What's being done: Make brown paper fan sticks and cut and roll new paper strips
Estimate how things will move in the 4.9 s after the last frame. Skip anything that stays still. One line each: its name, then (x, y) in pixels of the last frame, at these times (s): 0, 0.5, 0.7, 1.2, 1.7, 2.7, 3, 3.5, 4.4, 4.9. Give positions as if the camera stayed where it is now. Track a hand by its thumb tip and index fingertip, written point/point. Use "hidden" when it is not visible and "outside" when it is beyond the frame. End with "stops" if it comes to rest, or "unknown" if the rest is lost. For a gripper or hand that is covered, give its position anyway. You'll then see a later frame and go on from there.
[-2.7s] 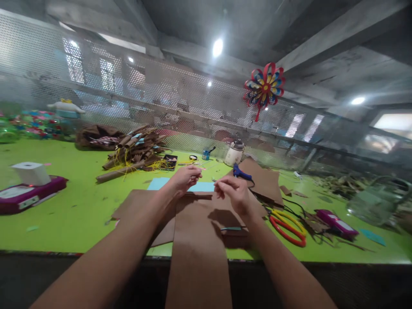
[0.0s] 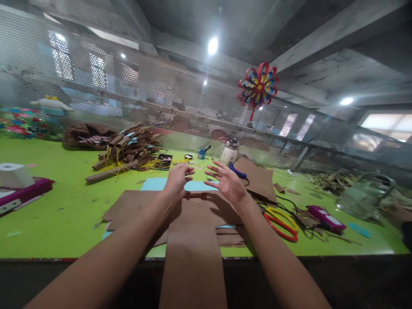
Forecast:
left hand: (192, 164)/(190, 169) (202, 173)/(205, 174) (202, 169)/(210, 175) (197, 169)/(199, 174) (207, 186)/(206, 189) (211, 192)/(210, 194) (217, 198)/(219, 194) (221, 218)/(227, 214) (217, 185)/(221, 189) (217, 186)/(226, 186)
right hand: (220, 169)/(215, 162) (201, 183)/(200, 175) (202, 181)/(203, 178) (221, 171)/(221, 176) (304, 278)/(299, 297) (281, 278)/(254, 252) (248, 242)/(248, 265) (222, 200)/(215, 210) (219, 206)/(223, 211) (297, 280)/(302, 295)

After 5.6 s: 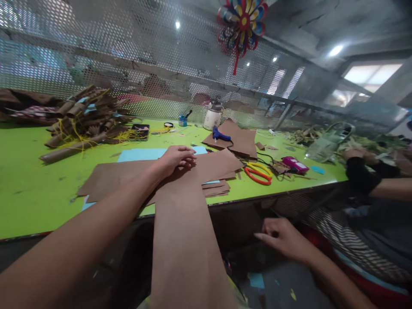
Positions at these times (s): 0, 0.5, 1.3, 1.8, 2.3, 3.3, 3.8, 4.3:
left hand: (197, 154)/(195, 154) (200, 157)/(198, 158) (202, 160)/(199, 164) (202, 161)/(198, 166) (204, 163)/(209, 152) (206, 177)/(205, 182) (208, 180)/(205, 185) (204, 174)/(222, 173)
right hand: (259, 235)/(271, 245) (275, 253)/(261, 227) (221, 193)/(225, 201) (217, 138)/(203, 143) (214, 124)/(191, 131) (223, 65)/(207, 95) (283, 127)/(282, 133) (255, 216)/(244, 204)

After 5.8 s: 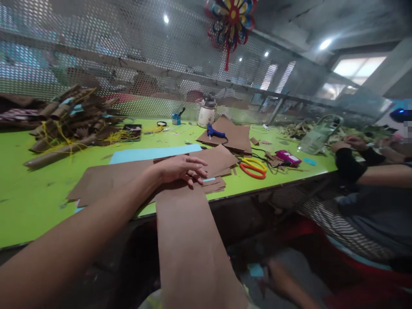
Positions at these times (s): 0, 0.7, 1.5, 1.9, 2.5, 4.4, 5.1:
long brown paper strip: (187, 230) (187, 230) (179, 215) (184, 203) (183, 203) (194, 188) (188, 203)
left hand: (203, 169)/(208, 167) (178, 144)/(180, 142) (165, 163)/(164, 165) (170, 157)/(160, 165) (171, 159)/(167, 165) (179, 154)/(182, 150) unknown
right hand: (259, 276)/(258, 275) (196, 165)/(194, 168) (178, 160)/(175, 160) (180, 155)/(176, 157) (183, 154)/(188, 160) (185, 148)/(182, 149) unknown

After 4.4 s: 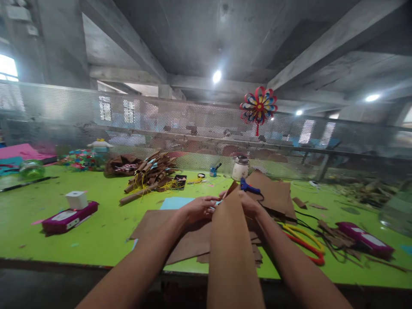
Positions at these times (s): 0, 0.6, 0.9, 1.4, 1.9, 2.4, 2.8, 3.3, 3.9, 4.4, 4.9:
long brown paper strip: (230, 245) (224, 262) (220, 271) (215, 286) (213, 291) (214, 287) (214, 284) (214, 285) (210, 275) (209, 270) (211, 274)

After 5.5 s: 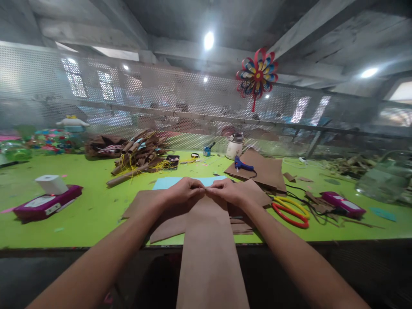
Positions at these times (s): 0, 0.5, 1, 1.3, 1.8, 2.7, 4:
left hand: (204, 193)/(203, 197) (199, 194)/(199, 197) (197, 191)/(190, 198) (196, 191)/(191, 196) (196, 192)/(190, 197) (205, 195)/(205, 198) (198, 188)/(194, 191)
right hand: (208, 191)/(210, 197) (215, 192)/(221, 196) (216, 188)/(220, 192) (217, 185)/(223, 193) (214, 190)/(216, 193) (211, 191)/(219, 201) (221, 178)/(215, 179)

